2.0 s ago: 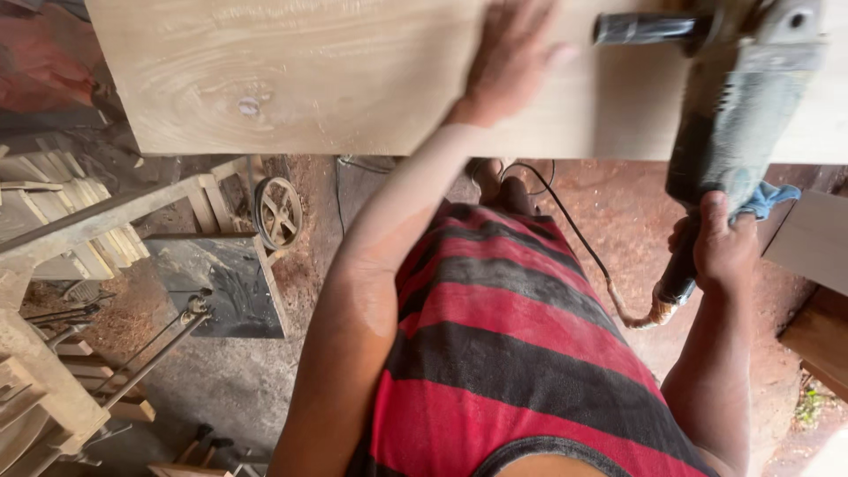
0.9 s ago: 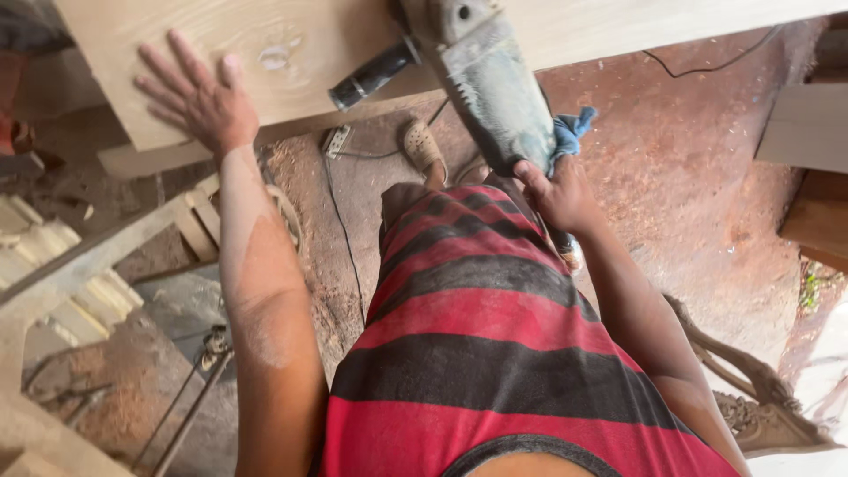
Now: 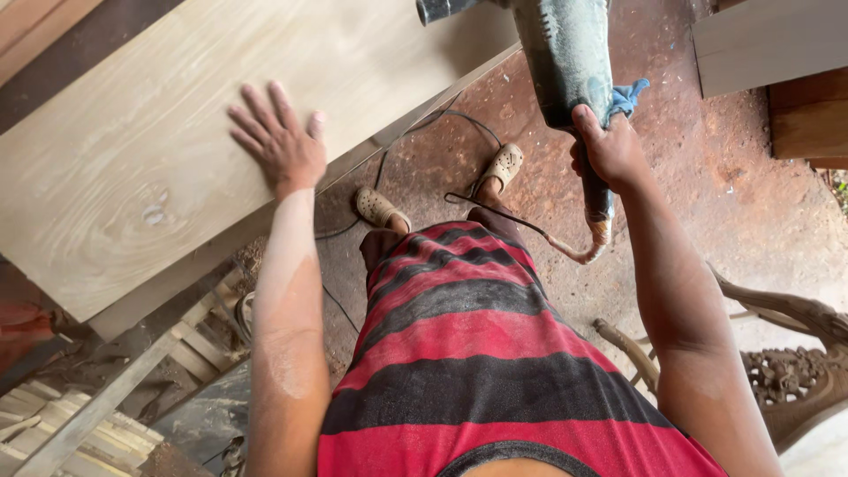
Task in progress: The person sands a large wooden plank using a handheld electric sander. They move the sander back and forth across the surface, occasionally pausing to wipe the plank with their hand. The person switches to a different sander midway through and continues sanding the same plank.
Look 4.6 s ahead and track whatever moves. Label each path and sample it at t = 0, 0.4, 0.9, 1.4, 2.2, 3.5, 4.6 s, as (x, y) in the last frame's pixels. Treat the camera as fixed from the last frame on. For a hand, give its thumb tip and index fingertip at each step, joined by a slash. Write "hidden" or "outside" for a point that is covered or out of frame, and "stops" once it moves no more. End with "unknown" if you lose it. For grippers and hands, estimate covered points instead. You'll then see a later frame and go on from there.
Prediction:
large grey-green disc sander: (570, 53) (576, 43) (610, 37) (448, 118) outside (389, 125) (442, 77)
small blue cloth: (625, 98) (645, 84) (660, 98) (526, 149) (713, 41) (471, 128) (535, 104)
left hand: (314, 107)/(264, 81) (325, 100)/(277, 75) (334, 98)/(279, 68) (219, 115)/(158, 114) (272, 127)/(225, 120) (325, 141)/(295, 124) (367, 94)/(345, 70)
right hand: (579, 107)/(586, 125) (598, 109)/(610, 114) (612, 96)/(619, 118) (483, 179)/(515, 166) (659, 56)/(665, 68) (439, 173)/(463, 155) (502, 139)/(525, 145)

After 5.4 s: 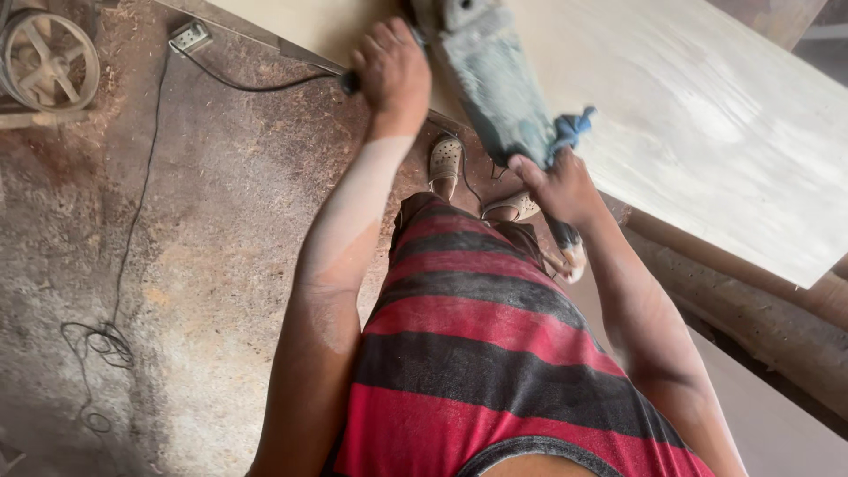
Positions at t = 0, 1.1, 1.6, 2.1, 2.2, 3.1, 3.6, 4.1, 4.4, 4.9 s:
large grey-green disc sander: (493, 77) (636, 81) (633, 99) (664, 110) (630, 146) (589, 218) (638, 201) (578, 143) (568, 114) (639, 171)
small blue cloth: (571, 129) (680, 156) (663, 179) (687, 197) (652, 227) (605, 286) (646, 266) (633, 205) (633, 181) (688, 233)
left hand: (407, 43)/(392, 35) (580, 3)/outside (596, 10)/outside (618, 32)/(618, 22) (587, 65)/(591, 51) (565, 151)/(566, 137) (593, 133)/(592, 123) (511, 90)/(501, 79) (496, 64)/(486, 52) (566, 115)/(558, 108)
right hand: (515, 158)/(543, 163) (630, 158)/(648, 161) (625, 166)/(639, 180) (649, 188)/(651, 196) (614, 225)/(628, 226) (569, 283)/(593, 279) (609, 267)/(601, 271) (584, 220)/(602, 232) (585, 194)/(602, 199) (643, 243)/(642, 252)

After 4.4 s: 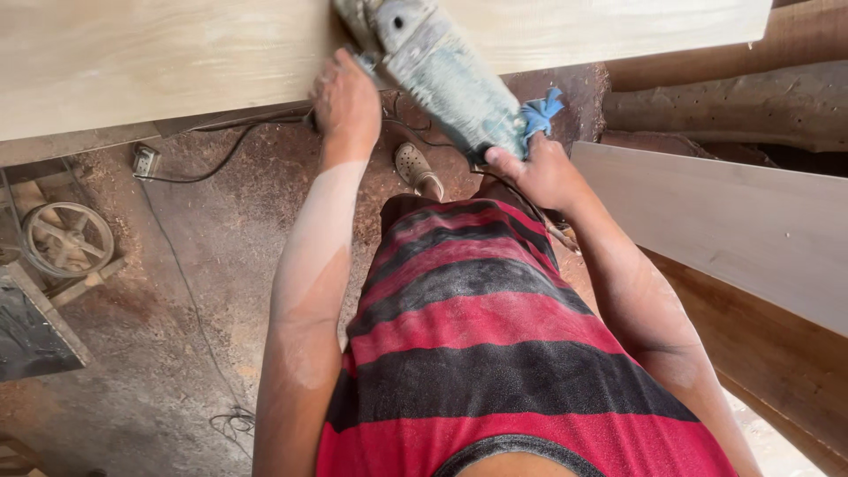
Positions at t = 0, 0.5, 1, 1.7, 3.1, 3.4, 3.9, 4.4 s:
large grey-green disc sander: (444, 80) (546, 98) (584, 180) (525, 193) (447, 168) (509, 171) (571, 153) (574, 152)
small blue cloth: (541, 114) (627, 140) (634, 241) (605, 224) (534, 190) (588, 195) (646, 184) (629, 209)
left hand: (354, 68)/(344, 60) (451, 77)/(442, 74) (502, 145)/(497, 137) (442, 184)/(430, 181) (368, 163)/(355, 160) (423, 162)/(407, 158) (473, 143)/(463, 138) (486, 122)/(481, 119)
right hand: (491, 153)/(526, 143) (581, 172)/(595, 178) (589, 257)/(601, 266) (558, 260)/(587, 246) (497, 231)/(530, 216) (546, 231)/(572, 228) (598, 220)/(621, 222) (587, 228)/(599, 244)

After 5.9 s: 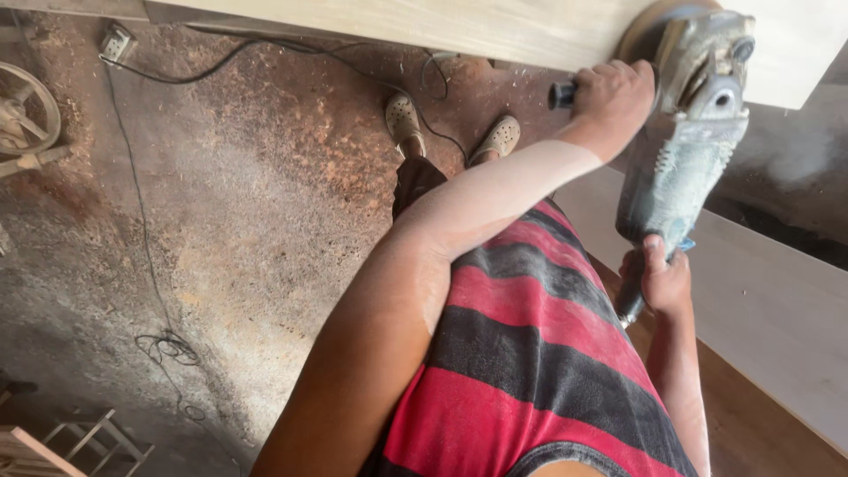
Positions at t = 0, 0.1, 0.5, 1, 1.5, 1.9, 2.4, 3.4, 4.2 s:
large grey-green disc sander: (686, 152) (671, 143) (555, 92) (727, 148) outside (828, 173) (744, 215) (536, 249) (518, 254)
small blue cloth: (685, 245) (676, 233) (592, 157) (690, 210) (739, 240) (718, 239) (769, 267) (641, 259) (639, 262)
left hand: (629, 80)/(620, 78) (606, 79)/(595, 75) (436, 37)/(421, 26) (563, 75)/(552, 66) (686, 89)/(669, 84) (659, 80)/(649, 79) (672, 103)/(674, 71) (519, 153)/(502, 140) (493, 173)/(492, 182)
right hand: (652, 233)/(634, 257) (637, 228)/(625, 248) (537, 176)/(565, 173) (634, 221)/(644, 229) (696, 239)/(690, 257) (673, 237)/(674, 255) (691, 273)/(703, 270) (590, 280)/(595, 276) (577, 277)/(588, 262)

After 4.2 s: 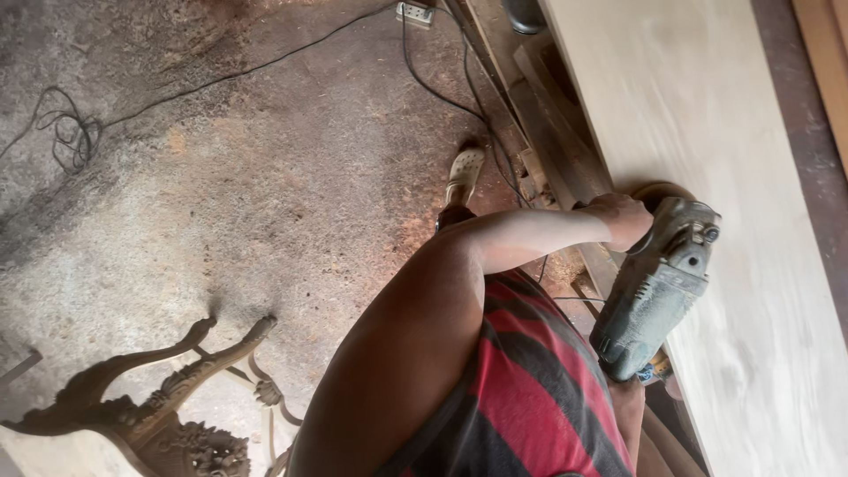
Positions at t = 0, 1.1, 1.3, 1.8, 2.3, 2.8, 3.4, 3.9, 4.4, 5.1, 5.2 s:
large grey-green disc sander: (656, 291) (315, 189) (249, 189) (137, 72) outside outside outside (260, 20) (260, 20) hidden hidden
small blue cloth: (648, 374) (454, 254) (408, 239) (276, 149) (261, 105) (276, 42) (256, 4) (335, 167) (310, 255) (255, 256) (234, 239)
left hand: (626, 234)/(615, 239) (296, 203)/(287, 196) (248, 217)/(242, 212) (128, 107)/(123, 114) (126, 7)/(121, 1) outside outside (241, 51)/(253, 35) (294, 150)/(310, 143) (397, 211)/(409, 209) (411, 228)/(426, 226)
right hand: (590, 352)/(598, 349) (436, 286)/(448, 276) (388, 270)/(398, 255) (261, 181)/(282, 167) (254, 133)/(256, 131) (276, 73)/(279, 60) (267, 27)/(265, 24) (314, 178)/(322, 176) (291, 247)/(298, 252) (248, 242)/(243, 246) (233, 228)/(227, 232)

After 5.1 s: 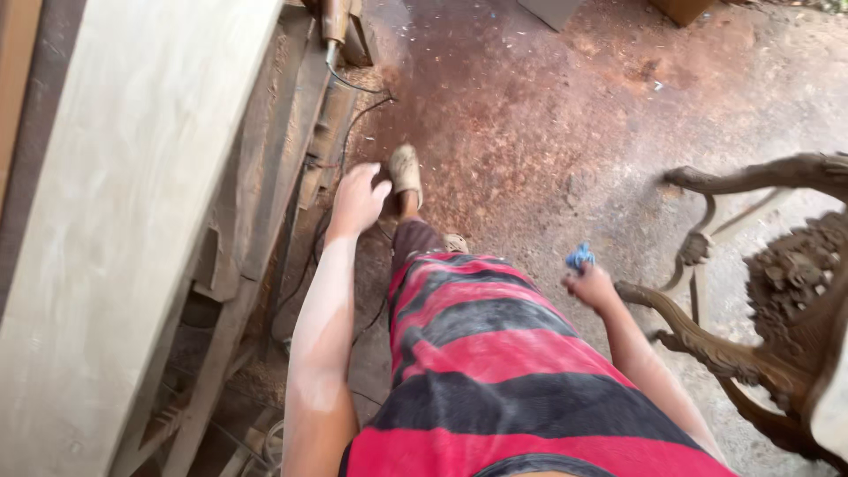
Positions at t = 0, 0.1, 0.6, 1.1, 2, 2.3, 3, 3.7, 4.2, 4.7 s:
small blue cloth: (580, 258) (568, 293) (555, 307) (516, 287) (427, 229) (377, 196) (384, 169) (390, 144) (398, 111) (376, 141)
yellow angle grinder sander: (335, 19) (335, 19) (302, 36) (305, 120) (441, 195) (436, 198) (417, 253) (320, 240) (294, 203) (245, 224)
left hand: (389, 183)/(378, 165) (400, 136)/(384, 116) (308, 95)/(264, 80) (298, 179)/(267, 158) (379, 288)/(352, 258) (380, 276)/(373, 254) (416, 259)/(382, 219) (443, 232)/(442, 201) (326, 199)/(297, 182) (235, 183)/(196, 187)
right hand: (563, 279)/(575, 274) (553, 304)/(564, 299) (543, 320)/(546, 321) (502, 308)/(509, 303) (357, 249)/(327, 213) (353, 262)/(331, 230) (391, 224)/(369, 185) (405, 165)/(403, 150) (386, 163)/(385, 153) (382, 195)/(387, 176)

